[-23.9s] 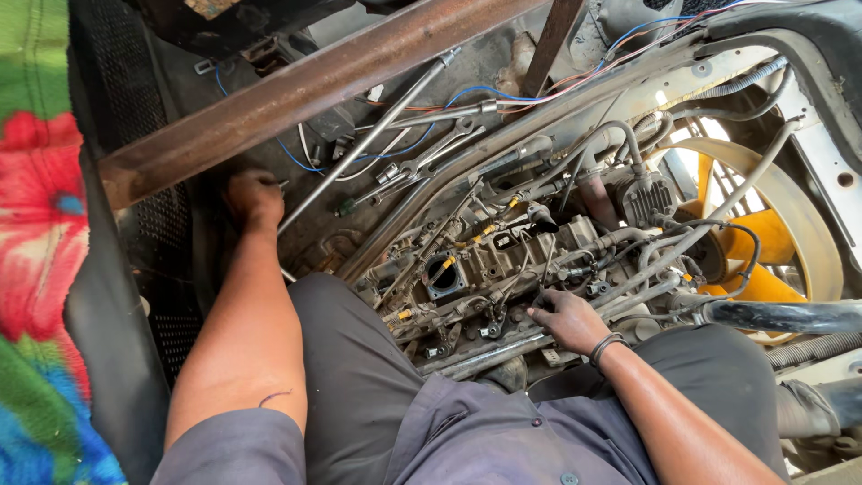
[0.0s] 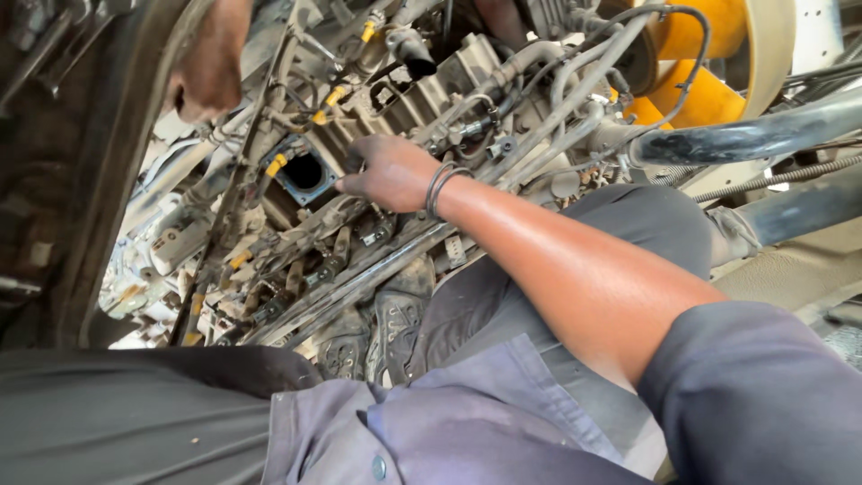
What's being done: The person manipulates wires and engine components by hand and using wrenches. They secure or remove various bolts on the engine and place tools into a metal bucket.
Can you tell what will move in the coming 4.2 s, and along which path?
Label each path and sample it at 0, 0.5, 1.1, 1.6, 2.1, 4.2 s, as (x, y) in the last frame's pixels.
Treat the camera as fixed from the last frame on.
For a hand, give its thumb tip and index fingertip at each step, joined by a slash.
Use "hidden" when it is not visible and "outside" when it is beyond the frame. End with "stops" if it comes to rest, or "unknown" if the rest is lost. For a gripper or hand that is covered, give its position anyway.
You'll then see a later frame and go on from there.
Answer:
L-shaped steel socket wrench handle: hidden outside outside outside outside (333, 393)
right hand: (341, 186)/(360, 165) (356, 190)/(373, 171) (369, 226)/(379, 195) (366, 239)/(381, 206) (346, 223)/(359, 194) (439, 373)/(465, 359)

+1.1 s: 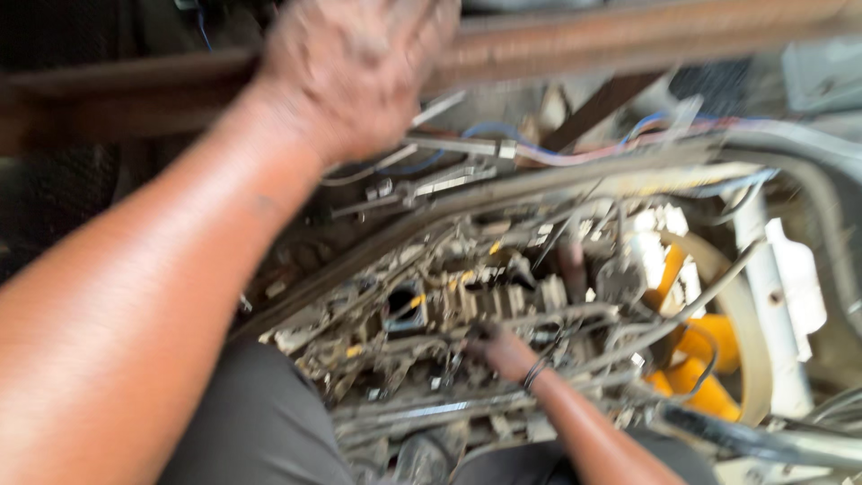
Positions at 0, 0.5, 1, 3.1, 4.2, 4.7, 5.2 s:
L-shaped steel socket wrench handle: (384, 159) (384, 159) (384, 159) (487, 424) (548, 479) (554, 471) (584, 392)
chrome socket: hidden hidden hidden outside hidden hidden (514, 372)
right hand: (464, 344)/(474, 326) (454, 353)/(470, 335) (458, 333)/(469, 319) (530, 461)/(541, 466) outside (571, 462)/(552, 482) (549, 392)/(536, 362)

